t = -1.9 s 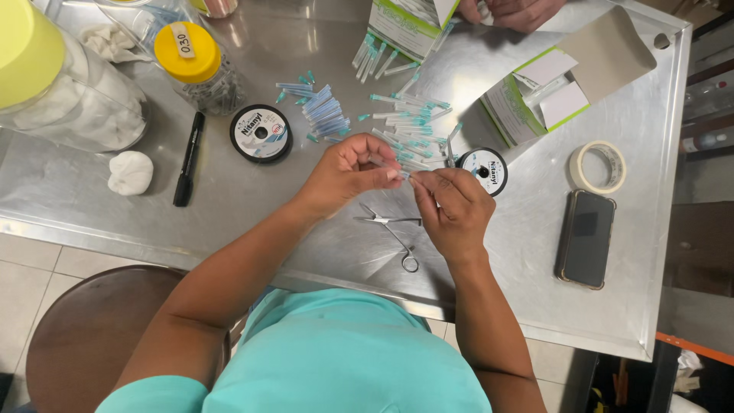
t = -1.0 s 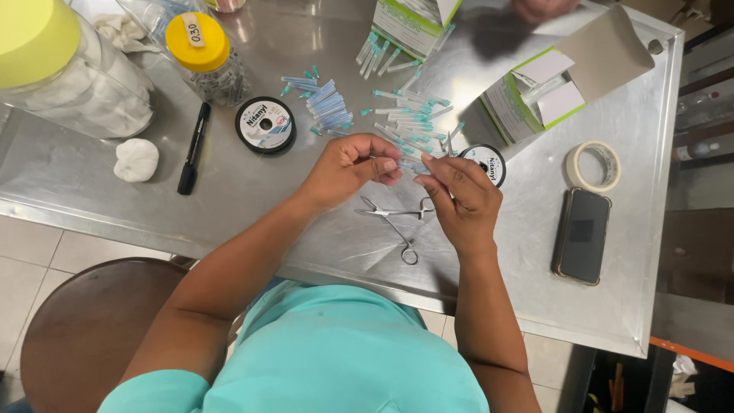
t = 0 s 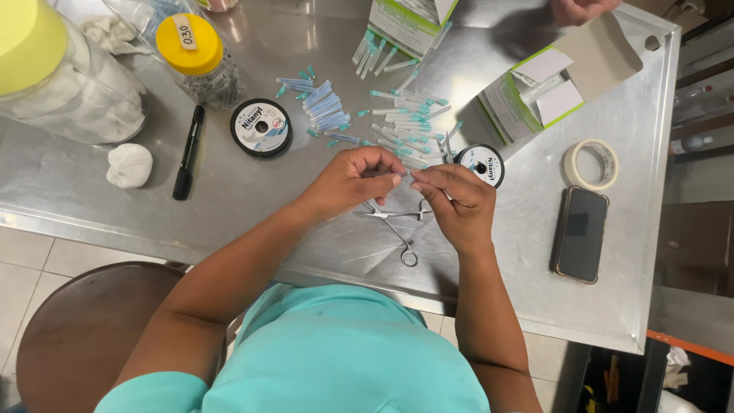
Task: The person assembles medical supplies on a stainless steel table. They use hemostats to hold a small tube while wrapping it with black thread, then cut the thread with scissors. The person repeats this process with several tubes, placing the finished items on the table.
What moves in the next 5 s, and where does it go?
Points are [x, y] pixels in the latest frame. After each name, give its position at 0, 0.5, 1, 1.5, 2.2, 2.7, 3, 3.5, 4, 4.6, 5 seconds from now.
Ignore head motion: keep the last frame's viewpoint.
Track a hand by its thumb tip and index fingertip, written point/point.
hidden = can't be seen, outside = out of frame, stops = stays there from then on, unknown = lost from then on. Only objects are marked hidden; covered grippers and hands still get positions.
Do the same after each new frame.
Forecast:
capped needle with blue thread: [407, 177] [405, 182] [405, 176] hidden hidden [318, 146] stops
needle with teal hub: hidden hidden hidden hidden hidden [388, 163] [395, 163] hidden hidden [390, 173] [374, 201]
left hand: [399, 181]/[403, 171] [400, 184]/[406, 179] [397, 179]/[404, 180] [364, 143]/[366, 139] [377, 154]/[372, 154] [385, 149]/[385, 139] [392, 159]/[387, 151] [387, 175]/[390, 184] [368, 174]/[367, 175] [392, 176]/[388, 171] [371, 196]/[362, 198]
right hand: [414, 181]/[416, 176] [409, 181]/[413, 175] [406, 173]/[413, 169] [428, 164]/[428, 154] [407, 173]/[407, 166] [396, 172]/[397, 168] [411, 167]/[410, 169] [407, 179]/[410, 184] [430, 169]/[431, 171] [398, 177]/[403, 169] [450, 167]/[491, 140]

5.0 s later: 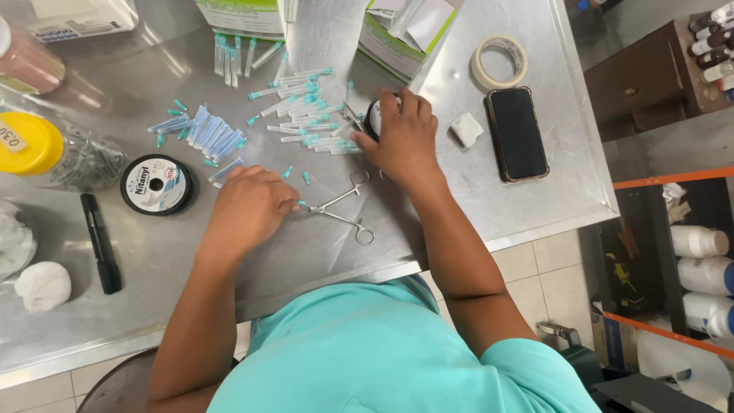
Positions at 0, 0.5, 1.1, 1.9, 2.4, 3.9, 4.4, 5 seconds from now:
black spool of blue nylon thread: [380, 118] [392, 122] [392, 122] [399, 104] [337, 128] [332, 238] [409, 190] [462, 164]
white folded gauze pad: [466, 130] [462, 128] [424, 111] [434, 113] [441, 114] stops
needle with teal hub: [302, 204] [298, 206] [296, 209] [283, 202] hidden [286, 209] stops
left hand: [293, 202]/[286, 209] [291, 208]/[288, 208] [292, 210]/[287, 212] [283, 206]/[282, 202] [315, 170]/[315, 144] [38, 190]/[65, 209] unknown
right hand: [357, 137]/[382, 92] [464, 137]/[472, 126] [432, 116]/[437, 106] [384, 135]/[404, 70] [322, 173]/[341, 82] [281, 207]/[282, 221] [375, 153]/[367, 169] [433, 130]/[430, 137]

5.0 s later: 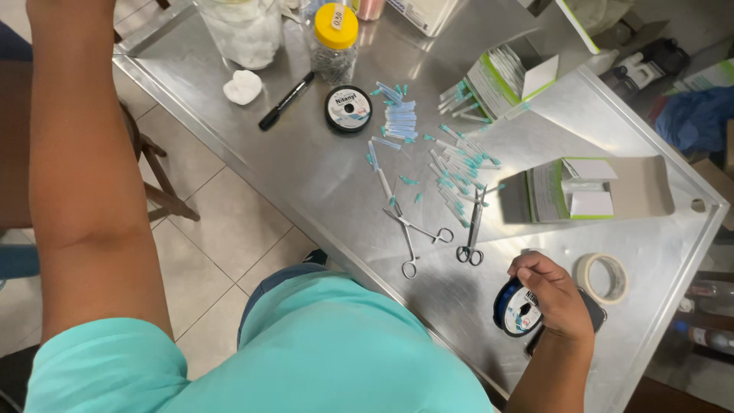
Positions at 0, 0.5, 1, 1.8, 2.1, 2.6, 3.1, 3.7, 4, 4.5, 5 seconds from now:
black spool of blue nylon thread: [520, 307] [461, 232] [433, 233] [446, 198] [443, 186] [436, 182] stops
steel scissors: [475, 226] [475, 226] [475, 226] [475, 226] [478, 227] [483, 229] [489, 231] [468, 193] [418, 183] [409, 196] [430, 171]
left hand: [235, 33]/[250, 28] [303, 112]/[303, 83] [426, 203]/[433, 198] [414, 157]/[419, 155] [409, 156]/[413, 156] [409, 153]/[412, 156] [406, 152]/[410, 154] [405, 151]/[408, 150] [402, 146]/[407, 145] [405, 142]/[410, 141] [404, 139]/[411, 139]
right hand: [527, 266]/[520, 267] [481, 197]/[474, 198] [445, 206]/[440, 206] [433, 180]/[437, 176] [450, 176]/[458, 168] [468, 262]/[481, 258] [465, 258]/[486, 262] [469, 223]/[452, 210] [434, 230]/[420, 210] [422, 231]/[397, 229] [415, 215]/[420, 216]

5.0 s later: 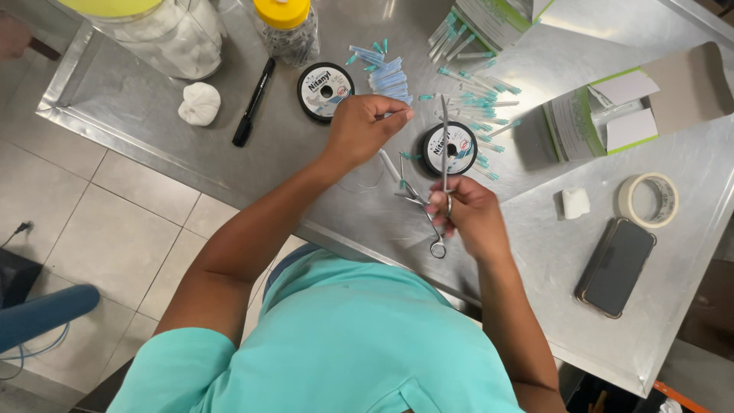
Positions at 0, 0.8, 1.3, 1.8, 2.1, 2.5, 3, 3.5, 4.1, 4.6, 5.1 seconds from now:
steel scissors: [445, 158] [501, 199] [503, 190] [506, 176] stops
needle with teal hub: [403, 184] [403, 184] [403, 184] [403, 184] [403, 184] [403, 184] hidden hidden [434, 123] [432, 136] [431, 137]
left hand: [402, 116]/[410, 112] [400, 106]/[410, 99] [442, 186]/[445, 175] [353, 153]/[357, 141] [330, 128]/[332, 122] [403, 164]/[394, 168] [404, 184]/[395, 186] [407, 184]/[400, 187] [437, 134]/[436, 128] [442, 145]/[439, 138] [439, 144]/[438, 137]
right hand: [433, 194]/[438, 191] [504, 205]/[511, 205] [447, 177]/[451, 171] outside [685, 154]/[685, 148] [530, 131]/[540, 120] [491, 157]/[495, 141] [498, 154]/[496, 153] [489, 164]/[490, 161] [463, 171]/[468, 175] [466, 178]/[466, 184]

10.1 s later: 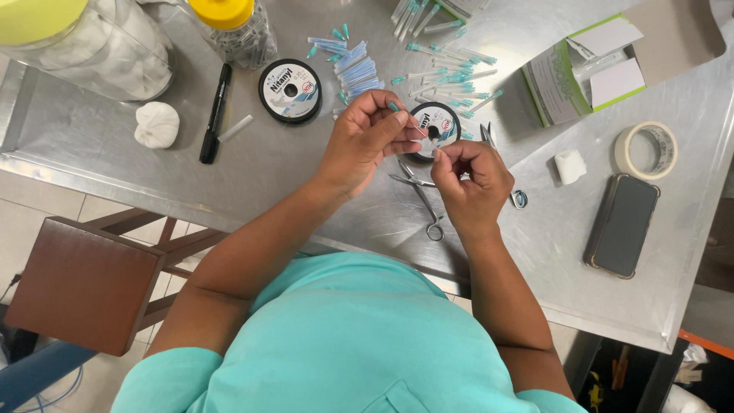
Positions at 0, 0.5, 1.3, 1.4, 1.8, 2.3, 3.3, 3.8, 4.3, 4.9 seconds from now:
needle with teal hub: [393, 107] [391, 106] [403, 114] [399, 109] [400, 106] [399, 106] [432, 158] stops
left hand: [405, 113]/[402, 108] [402, 112]/[399, 107] [411, 123]/[410, 113] [407, 118]/[406, 102] [407, 117]/[407, 97] [407, 116]/[405, 99] [434, 169]/[440, 148] [430, 159]/[437, 142] [433, 168]/[439, 149] [433, 164]/[437, 145]
right hand: [438, 146]/[445, 153] [436, 148]/[442, 152] [428, 149]/[438, 147] [426, 152]/[436, 150] [426, 153]/[429, 157] [423, 155]/[427, 163] [435, 143]/[439, 134] [587, 115]/[612, 115] [494, 123]/[495, 123] [493, 121]/[495, 112]

